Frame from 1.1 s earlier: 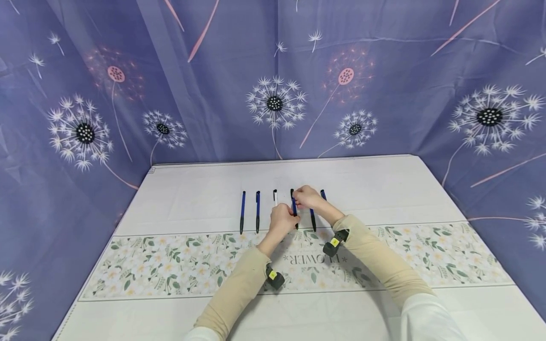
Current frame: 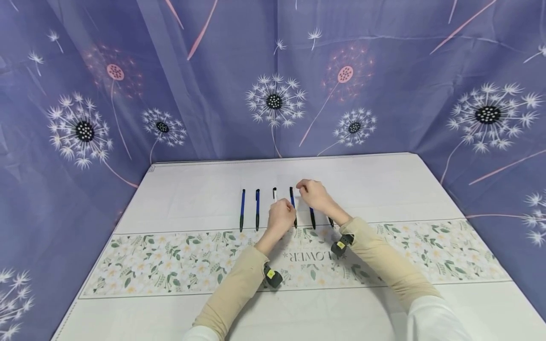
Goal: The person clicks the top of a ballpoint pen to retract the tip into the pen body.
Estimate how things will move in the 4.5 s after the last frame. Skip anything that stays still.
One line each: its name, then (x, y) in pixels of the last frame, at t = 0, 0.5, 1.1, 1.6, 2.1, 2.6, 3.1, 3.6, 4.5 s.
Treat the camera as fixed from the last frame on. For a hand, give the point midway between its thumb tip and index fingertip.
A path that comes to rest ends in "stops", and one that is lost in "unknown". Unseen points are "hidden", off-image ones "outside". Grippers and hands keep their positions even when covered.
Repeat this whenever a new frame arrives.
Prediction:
left hand: (296, 209) (306, 208) (315, 213) (318, 214) (319, 220) (318, 221) (318, 216) (319, 216) (323, 216)
right hand: (302, 186) (314, 185) (319, 187) (318, 190) (317, 192) (316, 191) (314, 186) stops

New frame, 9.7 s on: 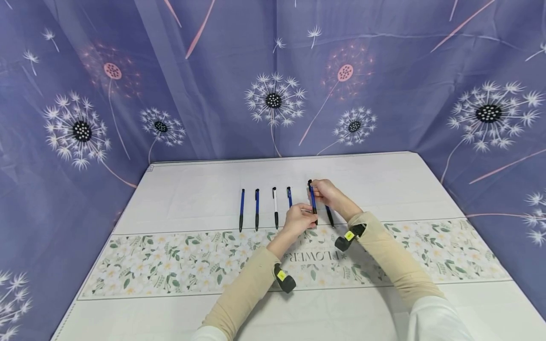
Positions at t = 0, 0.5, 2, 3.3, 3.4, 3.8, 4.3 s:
left hand: (319, 213) (316, 213) (313, 214) (321, 207) (322, 207) (327, 212) (331, 215)

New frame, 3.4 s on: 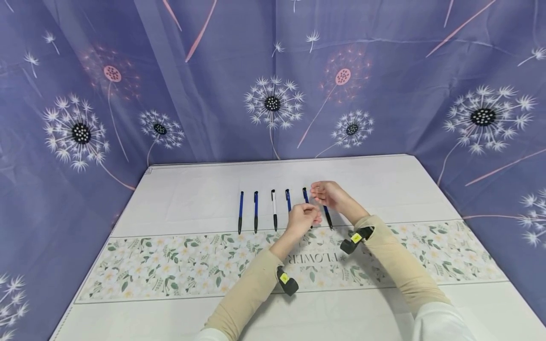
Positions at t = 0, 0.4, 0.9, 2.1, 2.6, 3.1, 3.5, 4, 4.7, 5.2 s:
left hand: (321, 209) (326, 214) (330, 217) (334, 222) (334, 222) (333, 223) (332, 223) (333, 223) (333, 218) (336, 220)
right hand: (315, 188) (317, 187) (321, 186) (323, 190) (322, 191) (322, 191) (322, 190) (324, 188) (327, 188) (325, 184)

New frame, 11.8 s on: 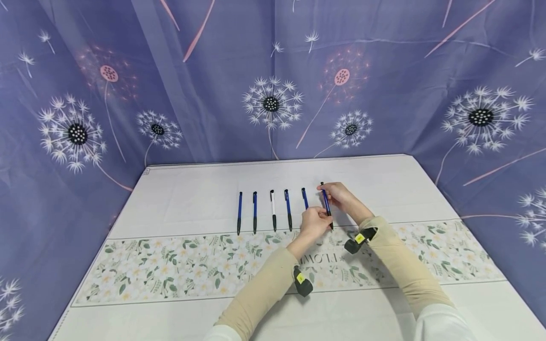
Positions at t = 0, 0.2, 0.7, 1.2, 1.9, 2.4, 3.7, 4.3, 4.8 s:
left hand: (334, 215) (332, 215) (332, 216) (331, 217) (330, 217) (329, 216) (331, 208) (320, 199) (310, 196)
right hand: (322, 188) (323, 188) (327, 188) (328, 191) (326, 192) (326, 193) (329, 180) (326, 177) (324, 178)

